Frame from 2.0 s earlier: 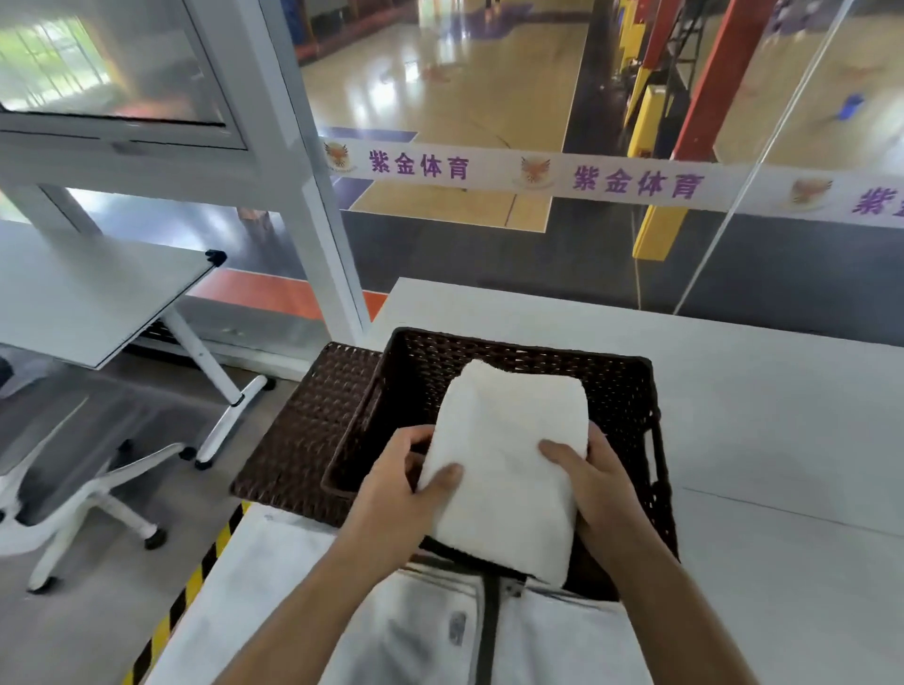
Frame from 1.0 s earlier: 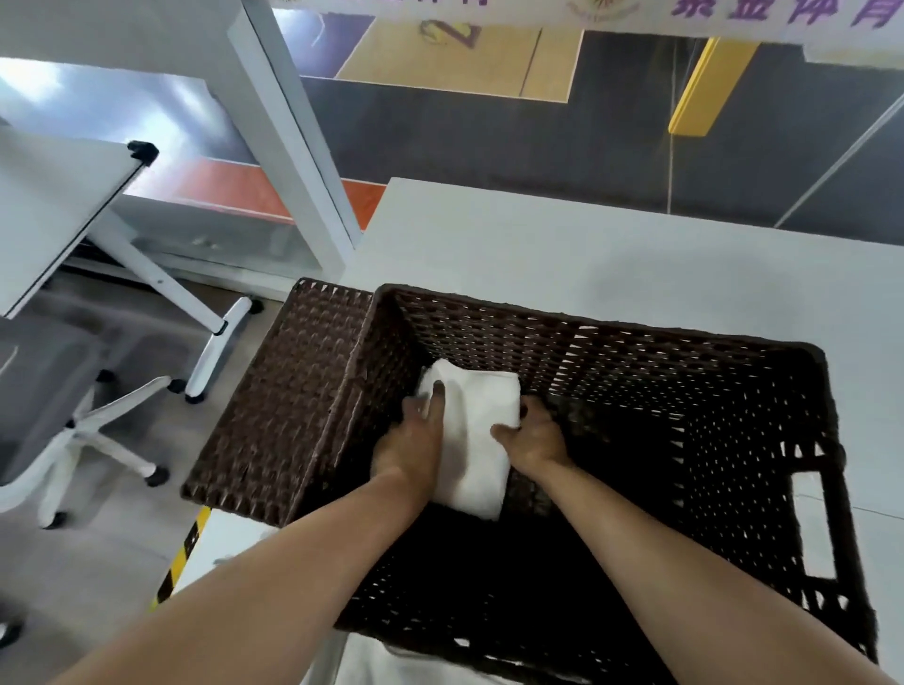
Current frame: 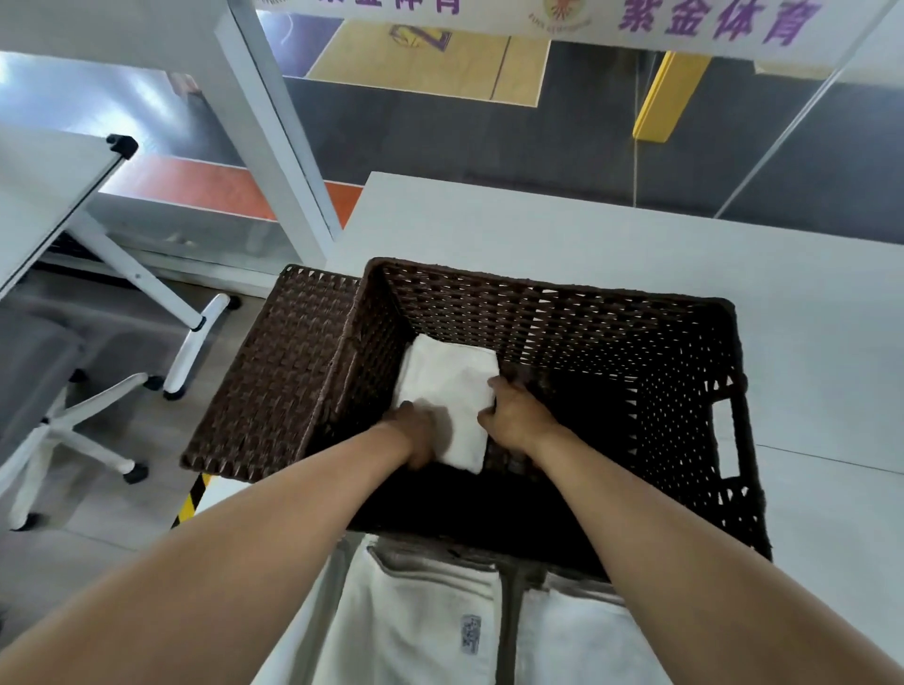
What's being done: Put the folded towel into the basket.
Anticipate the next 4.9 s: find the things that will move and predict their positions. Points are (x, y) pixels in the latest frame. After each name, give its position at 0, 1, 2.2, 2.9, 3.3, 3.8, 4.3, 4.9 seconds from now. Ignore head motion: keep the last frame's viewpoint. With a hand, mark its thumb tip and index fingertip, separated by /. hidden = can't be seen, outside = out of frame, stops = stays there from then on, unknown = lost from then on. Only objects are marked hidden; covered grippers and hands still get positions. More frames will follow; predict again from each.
small folded cream towel: (449, 398) (519, 361) (411, 646) (408, 634) stops
stack of folded white towels: (586, 638) (586, 638) (586, 638) outside outside outside outside (666, 385)
left hand: (418, 450)/(426, 418) (462, 392)/(478, 411) outside/(329, 611) outside outside outside outside (719, 474)/(556, 353)
right hand: (481, 412)/(491, 382) (545, 412)/(528, 389) outside outside outside outside outside (817, 423)/(732, 408)

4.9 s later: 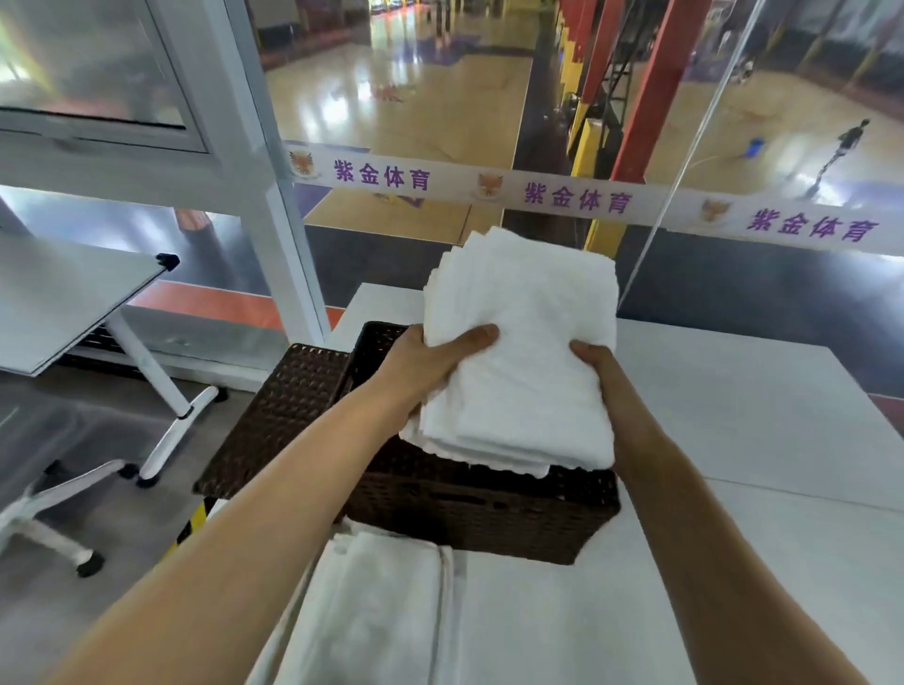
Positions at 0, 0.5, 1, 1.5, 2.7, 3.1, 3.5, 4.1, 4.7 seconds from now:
stack of folded white towels: (523, 353) (450, 418) (424, 422) (419, 431) (415, 435) (416, 429) (415, 420) stops
left hand: (497, 327)/(464, 330) (435, 396)/(414, 411) (408, 407)/(397, 370) (428, 412)/(425, 386) (435, 429)/(433, 400) (434, 440)/(430, 402) (413, 427)/(414, 398) (372, 479)/(378, 446) (350, 656)/(325, 594)
right hand: (564, 344)/(542, 350) (479, 401)/(470, 427) (433, 406)/(436, 424) (473, 432)/(470, 448) (477, 394)/(469, 415) (441, 410)/(454, 379) (448, 402)/(456, 377) (451, 461)/(461, 423) (404, 651)/(426, 596)

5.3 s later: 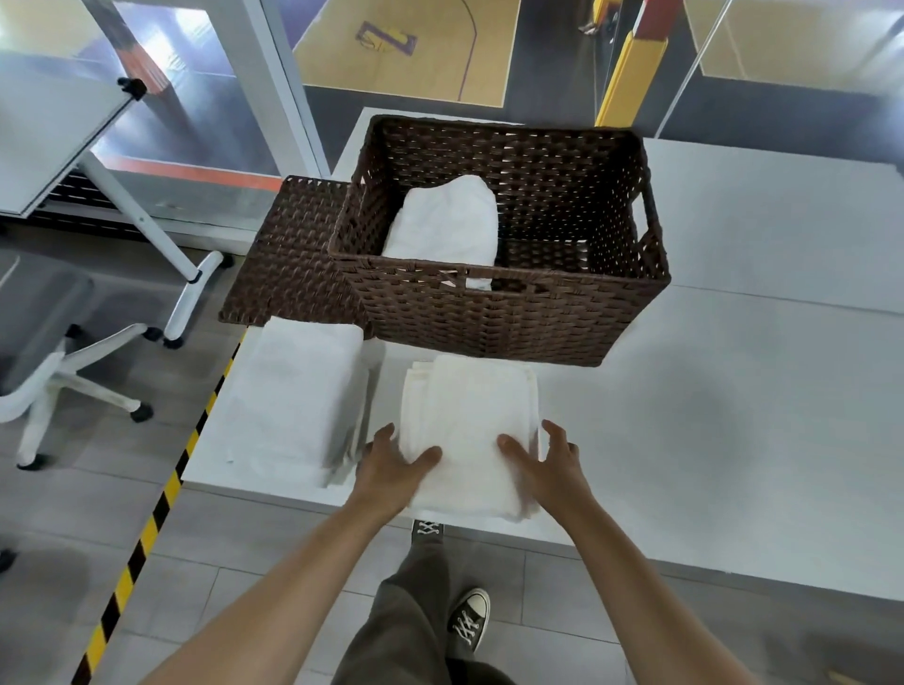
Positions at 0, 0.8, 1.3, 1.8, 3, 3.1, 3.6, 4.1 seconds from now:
small folded cream towel: (477, 435) (497, 437) (596, 401) (636, 212) (562, 258) (558, 268) (552, 280) (549, 275)
stack of folded cream towels: (469, 439) (488, 442) (578, 402) (615, 218) (552, 264) (550, 274) (546, 287) (542, 281)
left hand: (444, 450)/(397, 426) (464, 441)/(443, 431) (565, 413)/(532, 363) (599, 182)/(551, 170) (550, 224)/(513, 233) (546, 245)/(508, 239) (547, 244)/(546, 221) (526, 250)/(527, 220)
right hand: (502, 439)/(543, 423) (527, 435)/(525, 441) (676, 415)/(651, 389) (716, 184)/(684, 199) (583, 188)/(604, 210) (575, 210)/(607, 194) (561, 246)/(567, 228) (559, 238)/(564, 209)

